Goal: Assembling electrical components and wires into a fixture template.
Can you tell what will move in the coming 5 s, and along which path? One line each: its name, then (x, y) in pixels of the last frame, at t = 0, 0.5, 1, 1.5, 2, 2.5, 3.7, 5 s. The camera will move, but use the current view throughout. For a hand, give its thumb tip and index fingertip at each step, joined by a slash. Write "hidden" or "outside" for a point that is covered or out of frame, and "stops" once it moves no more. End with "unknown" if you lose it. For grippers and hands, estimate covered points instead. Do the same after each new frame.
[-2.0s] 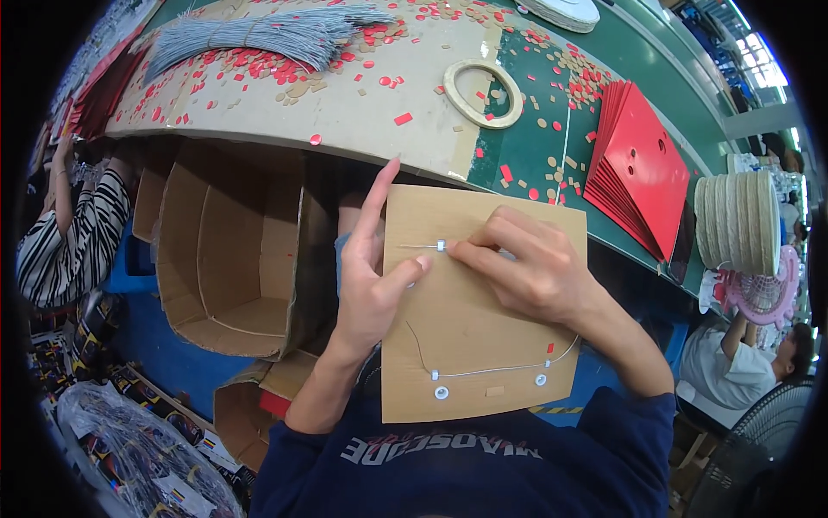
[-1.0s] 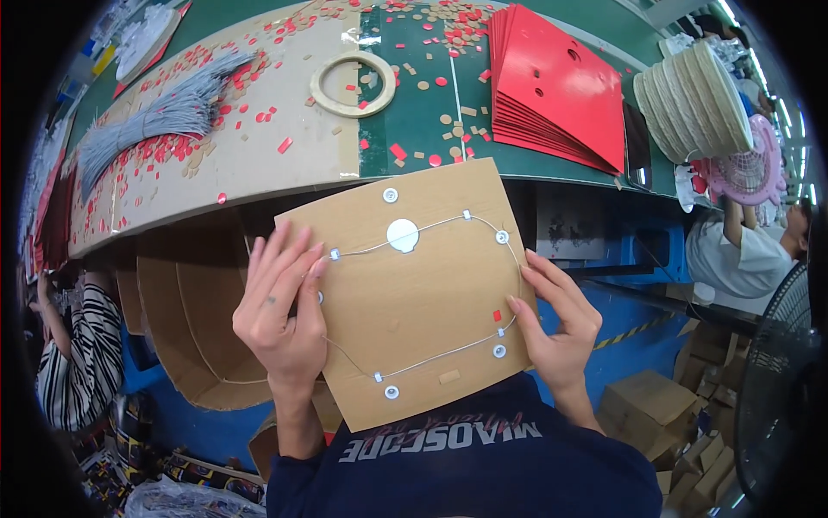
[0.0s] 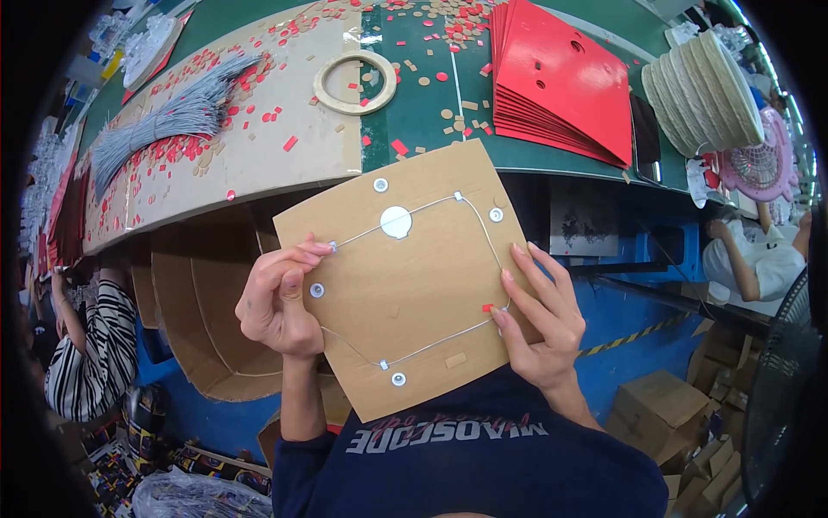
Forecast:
brown cardboard panel with white fittings: (408, 281) (417, 291) (394, 319) (395, 310) (393, 306) (393, 303) (417, 310) (397, 296)
thin gray wire tie: (495, 256) (483, 330) (430, 388) (431, 380) (430, 382) (431, 379) (459, 373) (453, 358)
left hand: (292, 263)/(304, 263) (301, 259)/(308, 250) (326, 286)/(309, 252) (333, 269)/(344, 256) (342, 259)/(343, 241) (342, 252)/(341, 244) (384, 272)/(375, 264) (346, 249)/(359, 200)
right hand: (502, 311)/(504, 274) (387, 281)/(336, 214) (435, 265)/(446, 208) (397, 233)/(376, 224) (386, 238)/(374, 227) (376, 237)/(372, 230) (383, 229)/(387, 218) (400, 225)/(387, 215)

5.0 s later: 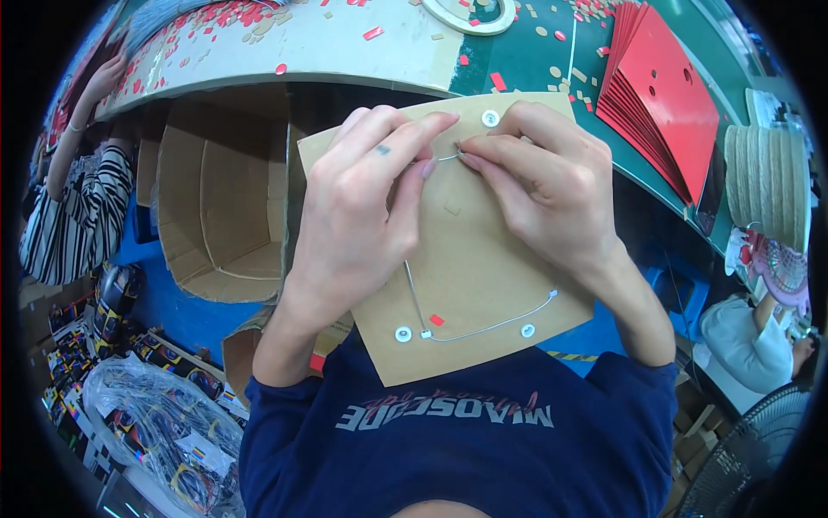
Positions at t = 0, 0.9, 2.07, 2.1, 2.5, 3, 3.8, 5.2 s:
brown cardboard panel with white fittings: (453, 236) (473, 251) (507, 244) (506, 240) (519, 221) (520, 228) (502, 223) (555, 213)
thin gray wire tie: (492, 326) (502, 333) (522, 326) (523, 322) (498, 260) (495, 273) (519, 307) (559, 317)
left hand: (410, 163)/(454, 113) (426, 150)/(454, 47) (491, 135)/(488, 38) (489, 130)/(486, 35) (527, 146)/(512, 52) (532, 164)/(507, 79) (496, 172)/(474, 95) (234, 8)/outside
right hand: (481, 160)/(474, 144) (529, 183)/(520, 164) (562, 177)/(569, 173) (565, 178)/(572, 167) (542, 148)/(550, 179) (536, 156)/(543, 187) (515, 152)/(513, 95) (647, 177)/(663, 153)

